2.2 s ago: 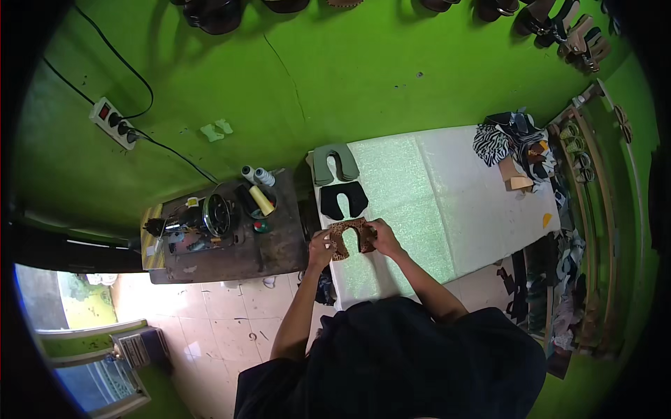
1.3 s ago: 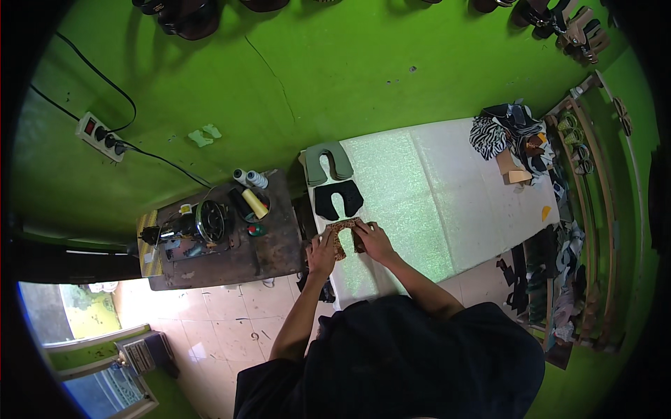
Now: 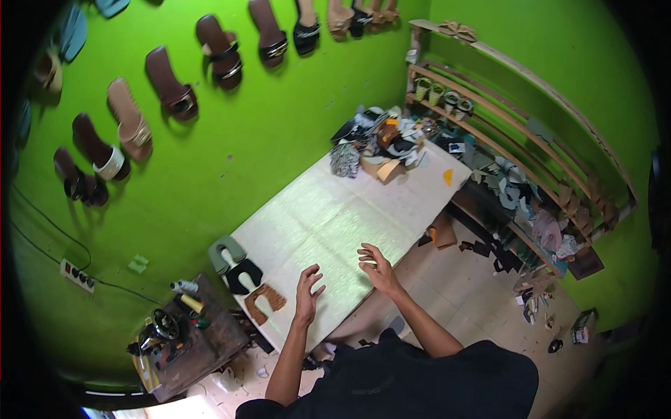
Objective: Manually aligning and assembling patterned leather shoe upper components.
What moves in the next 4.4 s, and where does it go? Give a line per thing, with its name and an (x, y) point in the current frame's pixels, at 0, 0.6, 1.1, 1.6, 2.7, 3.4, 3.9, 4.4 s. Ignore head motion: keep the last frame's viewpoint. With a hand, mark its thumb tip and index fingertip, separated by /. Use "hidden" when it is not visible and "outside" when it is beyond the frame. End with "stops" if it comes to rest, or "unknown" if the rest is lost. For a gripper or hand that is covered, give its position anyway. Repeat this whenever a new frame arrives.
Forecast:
leopard-print U-shaped shoe upper: (387, 135) (387, 135) (387, 135) (387, 135) (388, 132) (391, 127) (391, 170) (368, 239)
left hand: (312, 277)/(317, 268) (410, 215)/(408, 210) (407, 178)/(406, 176) (387, 152)/(386, 153) (382, 135)/(379, 139) (386, 142)/(383, 141) (389, 175)/(389, 175) (377, 258)/(354, 259)
right hand: (360, 266)/(363, 246) (448, 220)/(451, 205) (445, 185)/(447, 173) (421, 153)/(421, 142) (393, 127)/(391, 127) (402, 138)/(399, 132) (395, 178)/(383, 174) (373, 233)/(366, 233)

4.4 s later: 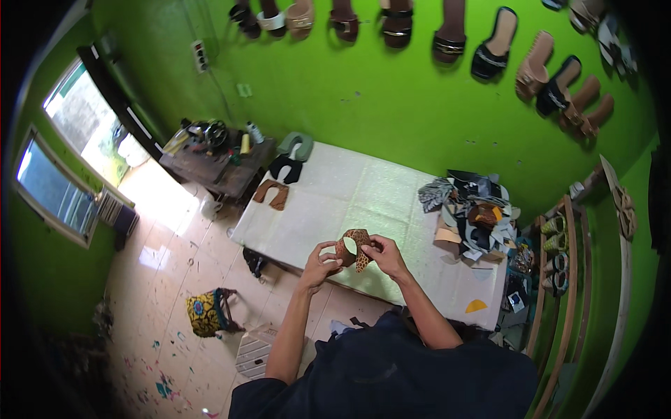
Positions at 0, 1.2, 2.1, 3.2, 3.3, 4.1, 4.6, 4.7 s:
leopard-print U-shaped shoe upper: (355, 246) (260, 196) (274, 204) (280, 200) (279, 200) (281, 198) (275, 195) (275, 195)
left hand: (342, 263)/(335, 244) (247, 212)/(247, 196) (259, 208)/(267, 199) (267, 205)/(273, 192) (267, 205)/(273, 192) (265, 202)/(276, 193) (254, 173)/(262, 169) (253, 170)/(264, 168)
right hand: (363, 249)/(361, 243) (273, 205)/(272, 193) (280, 218)/(285, 206) (286, 212)/(293, 201) (286, 212)/(293, 200) (284, 210)/(286, 199) (282, 192)/(295, 184) (284, 192)/(298, 185)

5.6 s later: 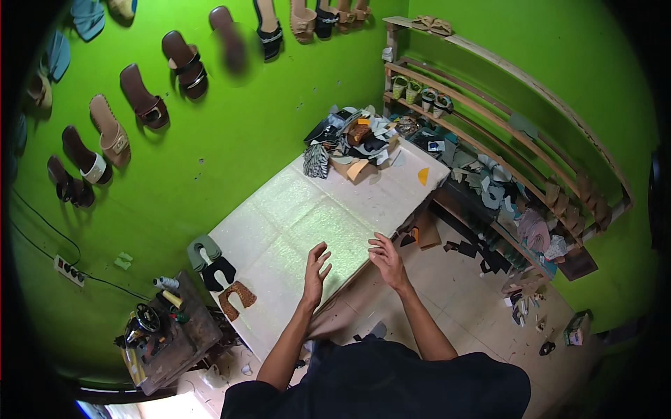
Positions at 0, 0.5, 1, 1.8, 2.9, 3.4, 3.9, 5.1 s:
leopard-print U-shaped shoe upper: (359, 133) (359, 133) (359, 133) (359, 133) (354, 124) (374, 143) (358, 164) (281, 304)
left hand: (322, 258)/(323, 245) (377, 216)/(374, 206) (373, 171)/(370, 166) (350, 143)/(350, 144) (349, 128)/(351, 121) (370, 142)/(376, 131) (352, 176)/(350, 178) (293, 325)/(272, 320)
right hand: (370, 256)/(375, 236) (420, 219)/(424, 202) (411, 173)/(412, 160) (375, 139)/(373, 132) (363, 124)/(360, 123) (367, 143)/(356, 146) (357, 156)/(352, 156) (299, 291)/(281, 289)

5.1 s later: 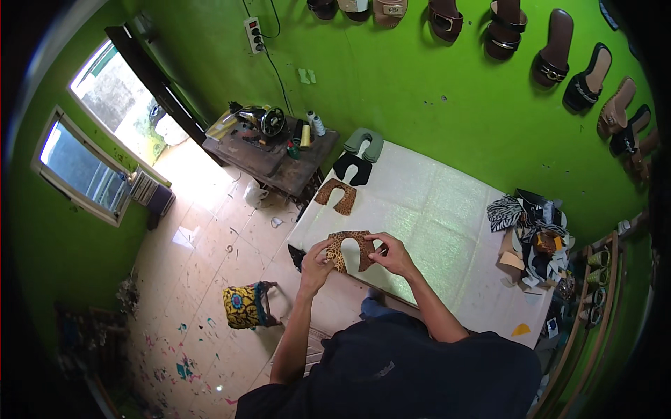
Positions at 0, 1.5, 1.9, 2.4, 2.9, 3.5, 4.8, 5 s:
leopard-print U-shaped shoe upper: (351, 246) (327, 205) (338, 200) (342, 201) (341, 198) (344, 200) (339, 196) (339, 196)
left hand: (335, 263)/(332, 242) (310, 210)/(319, 196) (321, 204)/(331, 192) (326, 202)/(335, 191) (325, 203)/(334, 192) (326, 201)/(341, 194) (373, 209)/(390, 206) (409, 241)/(424, 237)
right hand: (371, 259)/(367, 241) (335, 223)/(342, 208) (346, 215)/(354, 201) (352, 212)/(358, 200) (344, 211)/(350, 196) (346, 218)/(348, 195) (394, 254)/(419, 251) (419, 291)/(443, 288)

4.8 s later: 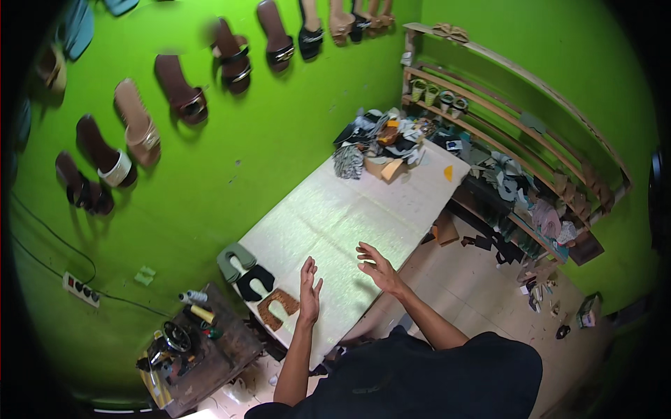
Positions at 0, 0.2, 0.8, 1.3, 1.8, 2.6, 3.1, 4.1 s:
leopard-print U-shaped shoe upper: (388, 136) (388, 136) (388, 136) (388, 136) (388, 136) (391, 138) (393, 121) (394, 190)
left hand: (311, 274)/(310, 259) (353, 249)/(350, 237) (427, 202)/(420, 196) (412, 166)/(408, 164) (391, 153)/(389, 154) (385, 140)/(385, 136) (391, 128)/(387, 114) (395, 209)/(391, 210)
right hand: (358, 267)/(360, 245) (397, 252)/(399, 231) (456, 211)/(457, 195) (440, 174)/(440, 162) (416, 154)/(414, 144) (401, 142)/(394, 132) (403, 123)/(396, 113) (401, 177)/(393, 174)

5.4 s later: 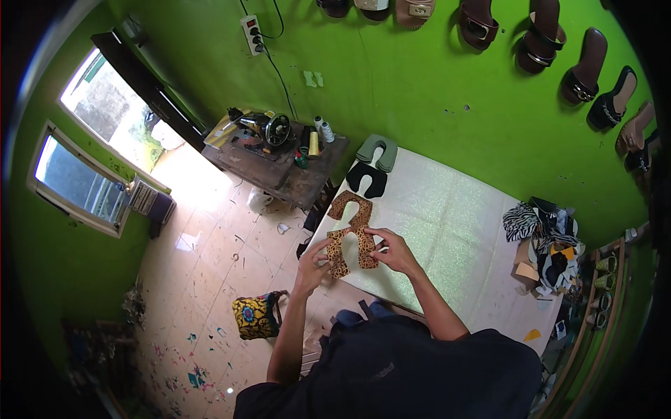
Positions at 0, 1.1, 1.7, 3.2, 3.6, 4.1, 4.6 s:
leopard-print U-shaped shoe upper: (351, 246) (344, 217) (356, 209) stops
left hand: (332, 267)/(332, 243) (324, 221)/(336, 207) (336, 213)/(347, 198) (334, 218)/(347, 198) (344, 190)/(353, 182) (393, 235)/(406, 230) (456, 311)/(465, 297)
right hand: (372, 256)/(366, 231) (354, 236)/(363, 217) (365, 224)/(371, 207) (357, 221)/(372, 204) (375, 216)/(395, 210) (416, 275)/(438, 272) (464, 346)/(481, 339)

